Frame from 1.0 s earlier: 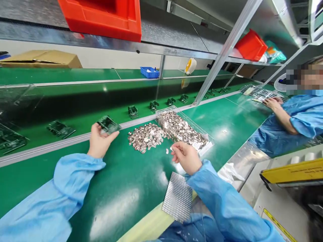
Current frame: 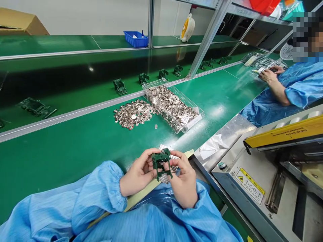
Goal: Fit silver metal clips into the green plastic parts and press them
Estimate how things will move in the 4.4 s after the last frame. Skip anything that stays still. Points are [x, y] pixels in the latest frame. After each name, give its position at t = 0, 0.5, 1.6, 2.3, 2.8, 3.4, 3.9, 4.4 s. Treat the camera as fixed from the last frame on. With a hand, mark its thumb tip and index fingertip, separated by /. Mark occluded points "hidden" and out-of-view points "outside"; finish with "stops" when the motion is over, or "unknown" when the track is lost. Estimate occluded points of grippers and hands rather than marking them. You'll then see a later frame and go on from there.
green plastic part: [162, 163] [159, 163] [171, 166] [179, 156] [176, 154] [166, 163] [168, 164] [243, 226]
left hand: [161, 170]/[161, 154] [158, 165]/[159, 154] [173, 168]/[166, 155] [175, 158]/[174, 146] [175, 156]/[171, 145] [162, 165]/[164, 154] [165, 168]/[170, 155] [219, 216]/[241, 188]
right hand: [165, 163]/[166, 167] [163, 164]/[165, 166] [191, 175]/[186, 175] [172, 179]/[168, 187] [177, 186]/[174, 183] [172, 168]/[171, 167] [170, 166]/[171, 162] [225, 220]/[234, 191]

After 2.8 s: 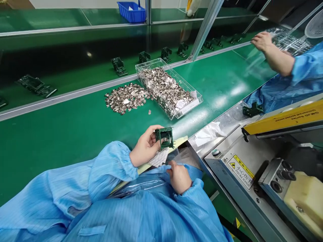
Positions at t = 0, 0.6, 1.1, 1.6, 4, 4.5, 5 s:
green plastic part: [165, 138] [156, 146] [161, 147] [218, 195] hidden hidden hidden
green plastic part: [36, 85] [36, 85] [36, 85] [36, 85] [36, 85] [36, 85] [54, 78]
green plastic part: hidden hidden hidden hidden [99, 65] [110, 71] [110, 71]
left hand: [166, 140]/[163, 129] [152, 149]/[155, 138] [154, 151]/[160, 140] [201, 197]/[229, 172] [103, 68]/[90, 55] [84, 95]/[76, 89] [73, 87]/[47, 76]
right hand: [170, 170]/[167, 167] [161, 152]/[161, 151] [159, 150]/[162, 146] [210, 201]/[223, 175] unknown

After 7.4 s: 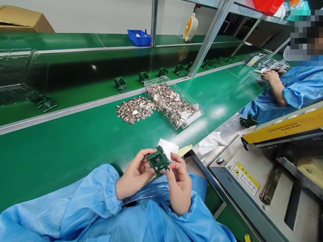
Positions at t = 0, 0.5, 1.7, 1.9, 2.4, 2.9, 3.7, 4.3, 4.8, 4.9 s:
green plastic part: [158, 161] [158, 164] [155, 172] [164, 180] [181, 151] [180, 148] [175, 148] [180, 155] [220, 188] [283, 232]
left hand: [157, 170]/[156, 153] [156, 171]/[156, 157] [154, 173]/[155, 163] [159, 177]/[159, 167] [179, 154]/[174, 143] [174, 153]/[174, 142] [174, 154]/[172, 142] [174, 159]/[176, 149] [198, 182]/[202, 166] [227, 202]/[233, 177]
right hand: [168, 167]/[167, 169] [161, 167]/[161, 168] [160, 171]/[160, 175] [168, 176]/[169, 179] [172, 170]/[167, 172] [169, 170]/[167, 177] [185, 162]/[183, 161] [179, 157]/[179, 159] [205, 200]/[221, 168] outside/[272, 204]

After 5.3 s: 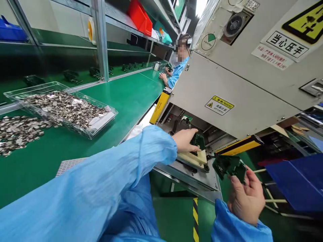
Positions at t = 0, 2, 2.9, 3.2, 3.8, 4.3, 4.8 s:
green plastic part: [198, 141] outside outside stops
left hand: [201, 152]/[199, 130] outside unknown

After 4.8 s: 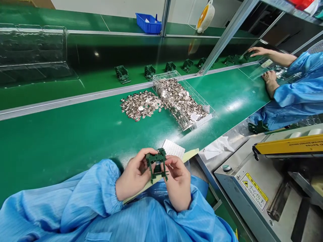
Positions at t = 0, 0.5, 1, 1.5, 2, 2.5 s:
green plastic part: [157, 164] [157, 168] [169, 177] [183, 152] [182, 151] [179, 150]
left hand: [156, 165]/[157, 155] [156, 169]/[159, 158] [168, 178]/[170, 167] [182, 156]/[182, 144] [179, 155]/[179, 143] [175, 155]/[177, 143]
right hand: [163, 164]/[164, 166] [160, 169]/[166, 171] [175, 178]/[180, 181] [178, 171]/[172, 176] [170, 173]/[166, 181] [187, 178]/[180, 176]

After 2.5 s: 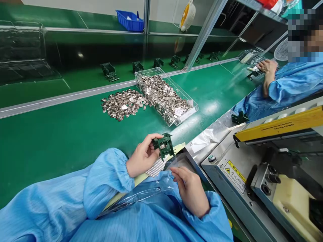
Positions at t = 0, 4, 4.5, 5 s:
green plastic part: hidden outside outside [85, 133]
left hand: [160, 151]/[161, 138] [78, 77]/[60, 64] outside [94, 135]/[87, 125]
right hand: [173, 173]/[167, 171] [148, 108]/[149, 110] [147, 112]/[149, 113] [153, 151]/[155, 150]

